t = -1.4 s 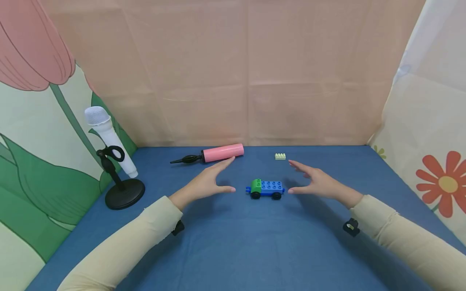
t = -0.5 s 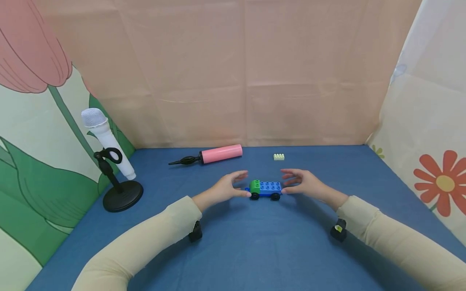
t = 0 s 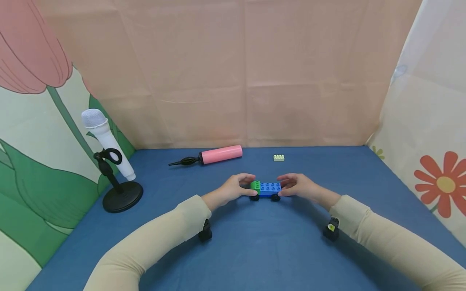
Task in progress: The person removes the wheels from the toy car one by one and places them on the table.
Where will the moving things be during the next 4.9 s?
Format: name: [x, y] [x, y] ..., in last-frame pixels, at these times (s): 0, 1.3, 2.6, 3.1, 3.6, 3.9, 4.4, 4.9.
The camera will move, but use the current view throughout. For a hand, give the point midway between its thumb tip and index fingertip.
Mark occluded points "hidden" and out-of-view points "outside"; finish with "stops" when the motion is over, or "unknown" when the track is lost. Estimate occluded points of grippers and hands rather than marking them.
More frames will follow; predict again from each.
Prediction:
blue and green toy car: [265, 189] [260, 170] [253, 168] [247, 165] [245, 163] [246, 163] stops
black toy wheel: [275, 198] [272, 176] [267, 168] [258, 164] [255, 160] [256, 161] stops
black toy wheel: [254, 197] [250, 180] [247, 182] [241, 181] [238, 180] [240, 180] [241, 182] [242, 184]
left hand: [253, 184] [248, 168] [258, 165] [249, 161] [245, 158] [246, 159] [247, 161] [248, 162]
right hand: [275, 186] [268, 165] [260, 158] [259, 154] [254, 164] [250, 170] stops

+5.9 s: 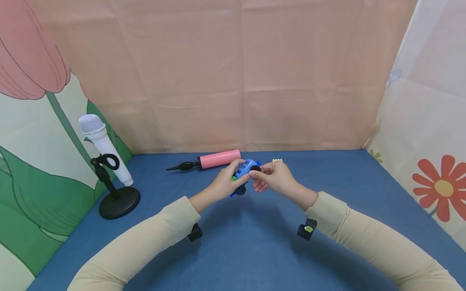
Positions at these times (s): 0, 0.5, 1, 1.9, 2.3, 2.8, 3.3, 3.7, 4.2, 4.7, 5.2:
blue and green toy car: [245, 172] [244, 172] [241, 174] [230, 181] [230, 181] [230, 181] [232, 182] [234, 182] [233, 180] [234, 179] [233, 174]
black toy wheel: [256, 169] [256, 170] [253, 170] [266, 167] [266, 167] [262, 171] [260, 178] stops
black toy wheel: [240, 190] [240, 190] [237, 191] [225, 197] [225, 197] [225, 198] [227, 199] [229, 199] [228, 197] [230, 196] [231, 191]
left hand: [246, 168] [246, 169] [243, 170] [231, 176] [231, 176] [232, 176] [233, 177] [235, 178] [234, 175] [235, 175] [235, 168]
right hand: [247, 178] [250, 177] [252, 170] [266, 164] [266, 164] [262, 169] [261, 175] [260, 177] [261, 174] [259, 165] [254, 166]

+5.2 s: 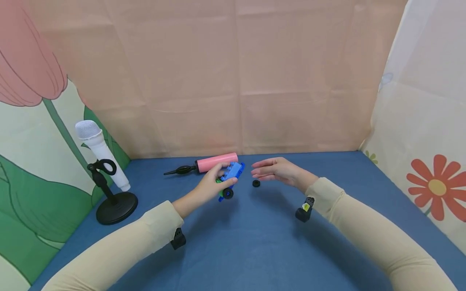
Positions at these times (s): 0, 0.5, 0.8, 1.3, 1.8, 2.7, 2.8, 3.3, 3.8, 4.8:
blue and green toy car: [230, 176] [233, 172] [235, 171] [236, 171] [234, 170] [235, 171] [235, 171] [238, 171] [237, 171] [234, 181]
black toy wheel: [228, 193] [231, 189] [233, 187] [234, 187] [234, 185] [233, 187] [234, 187] [235, 189] [234, 189] [245, 181]
right hand: [251, 168] [244, 179] [239, 185] [233, 191] [232, 186] [231, 187] [232, 187] [234, 189] [232, 191] [243, 179]

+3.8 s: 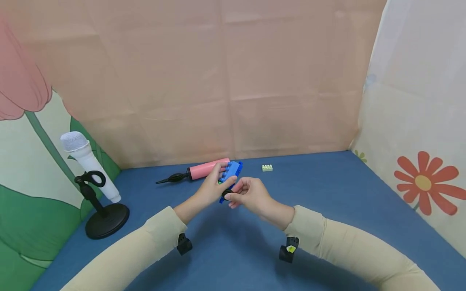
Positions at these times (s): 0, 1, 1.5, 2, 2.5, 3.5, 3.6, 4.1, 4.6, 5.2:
blue and green toy car: [230, 175] [227, 186] [227, 188] [226, 190] [225, 190] [227, 192] [227, 192] [228, 193] [231, 189] [233, 188]
black toy wheel: [227, 194] [237, 186] [245, 179] [249, 176] [256, 176] [264, 185] stops
left hand: [229, 170] [227, 178] [227, 181] [227, 183] [226, 183] [228, 184] [228, 184] [228, 185] [233, 185] [235, 185]
right hand: [226, 196] [236, 183] [245, 177] [249, 174] [254, 174] [263, 182] [263, 182] [263, 180] [255, 169] [238, 173]

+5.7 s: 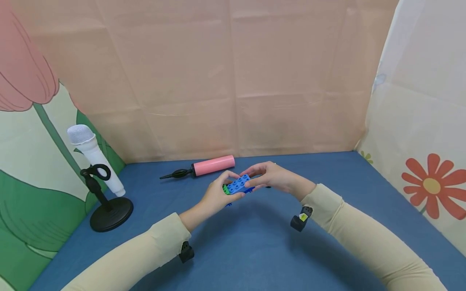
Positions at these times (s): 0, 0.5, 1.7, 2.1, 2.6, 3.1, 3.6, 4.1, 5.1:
blue and green toy car: [237, 186] [239, 187] [237, 170] [233, 172] [238, 177] [245, 188] [243, 182] [235, 182] [233, 186]
black toy wheel: hidden hidden hidden hidden [235, 165] [248, 172] [252, 168] [242, 170] [243, 174]
left hand: [239, 186] [240, 188] [235, 172] [231, 169] [235, 175] [243, 184] [238, 177] [234, 175] [232, 177]
right hand: [239, 181] [241, 182] [244, 169] [241, 175] [244, 166] [243, 168] [245, 168] [244, 169] [238, 176]

